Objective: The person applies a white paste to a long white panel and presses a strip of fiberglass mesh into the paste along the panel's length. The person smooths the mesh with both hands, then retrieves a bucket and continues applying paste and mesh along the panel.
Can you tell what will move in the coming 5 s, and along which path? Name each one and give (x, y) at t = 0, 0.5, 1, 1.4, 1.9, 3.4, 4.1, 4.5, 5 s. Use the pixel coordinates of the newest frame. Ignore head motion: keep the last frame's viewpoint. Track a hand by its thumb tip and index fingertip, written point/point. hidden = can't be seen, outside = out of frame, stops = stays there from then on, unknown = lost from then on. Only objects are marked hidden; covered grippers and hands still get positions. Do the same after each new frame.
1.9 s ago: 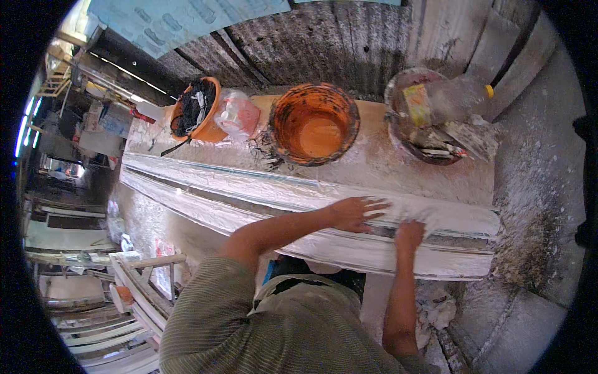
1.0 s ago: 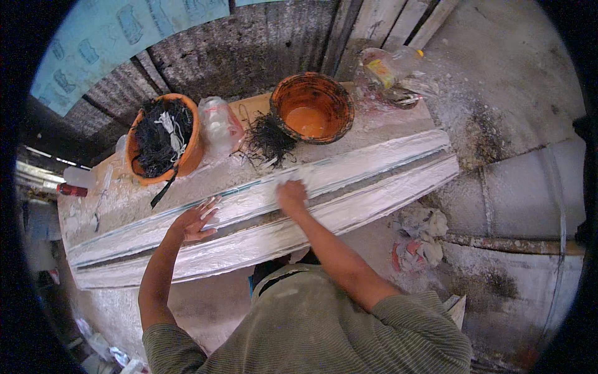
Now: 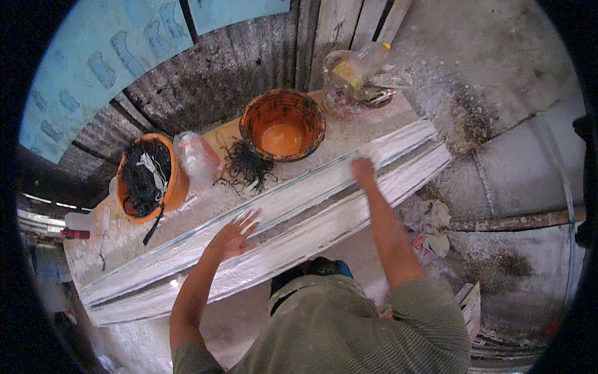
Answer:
left hand: (258, 246)/(257, 222) (267, 232)/(266, 210) (358, 180)/(358, 162) (412, 154)/(410, 140) (343, 208)/(345, 191) (392, 162)/(391, 153) (355, 191)/(355, 184) (393, 161)/(393, 158) (370, 169)/(368, 160)
right hand: (350, 163)/(354, 165) (334, 175)/(340, 176) (406, 143)/(407, 144) (408, 139)/(412, 140) (363, 176)/(369, 172) (400, 160)/(403, 162) (363, 164)/(369, 165) (417, 135)/(420, 138) (386, 176)/(389, 171)

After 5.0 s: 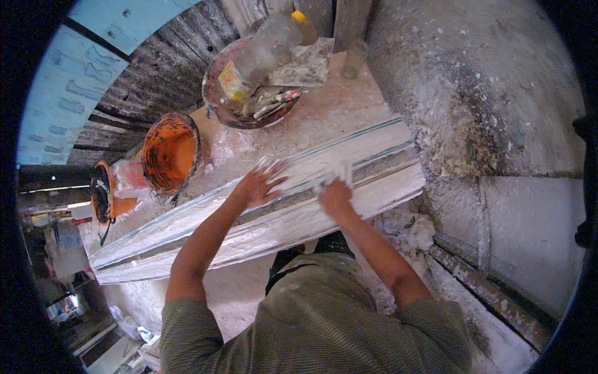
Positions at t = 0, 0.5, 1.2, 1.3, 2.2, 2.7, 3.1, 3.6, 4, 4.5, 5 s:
left hand: (282, 192)/(288, 177) (266, 209)/(272, 198) (328, 183)/(334, 165) (295, 198)/(298, 179) (192, 247)/(182, 234) (176, 255)/(169, 242) (170, 251)/(165, 237) (175, 242)/(182, 234) (219, 225)/(228, 215) (262, 211)/(264, 192) (203, 258)/(189, 249)
right hand: (321, 195)/(332, 186) (300, 189)/(312, 189) (346, 178)/(356, 168) (317, 194)/(329, 180) (329, 158)/(341, 160) (204, 232)/(213, 219) (241, 211)/(256, 205) (189, 225)/(202, 219) (269, 168)/(285, 169) (387, 133)/(393, 135) (305, 204)/(303, 187)

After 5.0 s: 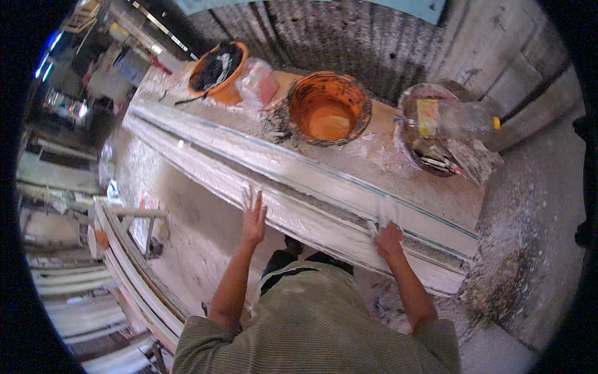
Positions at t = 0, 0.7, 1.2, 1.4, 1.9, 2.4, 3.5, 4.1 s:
left hand: (266, 206)/(260, 187) (189, 240)/(183, 231) (177, 253)/(176, 250) (175, 249)/(175, 247) (141, 213)/(143, 213) (138, 212)/(142, 214) (116, 176)/(120, 178) (117, 126)/(121, 125)
right hand: (373, 236)/(380, 223) (274, 175)/(289, 162) (261, 151)/(266, 148) (273, 157)/(280, 151) (209, 140)/(214, 138) (175, 122)/(180, 119) (144, 118)/(147, 115) (166, 124)/(171, 128)

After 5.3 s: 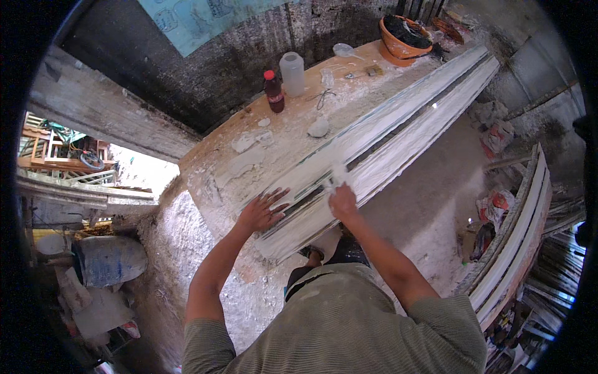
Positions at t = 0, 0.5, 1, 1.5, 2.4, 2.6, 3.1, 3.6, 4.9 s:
left hand: (283, 215)/(288, 203) (342, 169)/(344, 155) (254, 243)/(251, 228) (279, 222)/(283, 211) (372, 149)/(363, 140) (374, 201)/(359, 202) (442, 165)/(429, 168) (468, 136)/(460, 143) (481, 201)/(478, 211)
right hand: (327, 196)/(334, 194) (358, 170)/(363, 171) (272, 232)/(279, 225) (308, 165)/(319, 166) (431, 77)/(435, 83) (439, 71)/(442, 77) (456, 60)/(458, 65) (470, 57)/(472, 60) (424, 71)/(423, 71)

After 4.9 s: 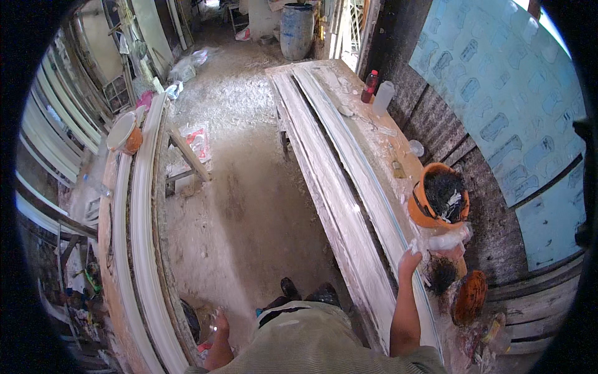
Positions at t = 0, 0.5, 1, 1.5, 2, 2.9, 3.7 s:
left hand: (227, 311)/(218, 306) (217, 262)/(220, 271) (198, 191)/(194, 203) (207, 159)/(202, 171) (210, 132)/(209, 135) (177, 173)/(180, 182) (114, 186)/(114, 190)
right hand: (408, 247)/(410, 251) (372, 165)/(375, 168) (314, 106)/(317, 105) (324, 157)/(328, 161) (313, 121)/(319, 124) (293, 90)/(298, 89) (133, 120)/(133, 120)

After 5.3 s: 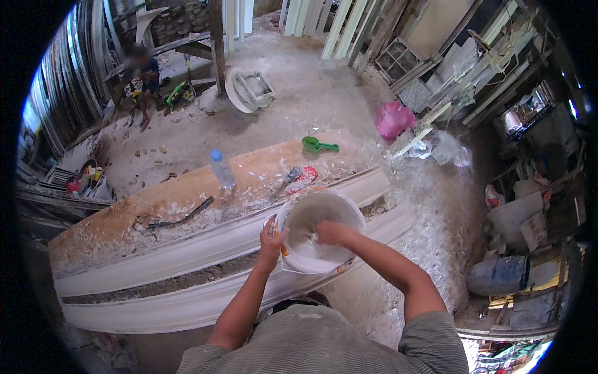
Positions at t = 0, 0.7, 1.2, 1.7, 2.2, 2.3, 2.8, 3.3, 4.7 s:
orange bucket of white paste: (320, 232) (338, 242) (374, 297) outside outside outside (413, 364) (427, 347) outside
left hand: (288, 229)/(282, 217) (328, 254)/(329, 236) (349, 303)/(353, 275) outside outside outside (409, 354)/(415, 346) (426, 340)/(433, 326) (420, 369)/(428, 362)
right hand: (319, 242)/(322, 238) (331, 241)/(324, 240) (378, 297)/(372, 290) outside outside outside outside outside (395, 365)/(393, 365)

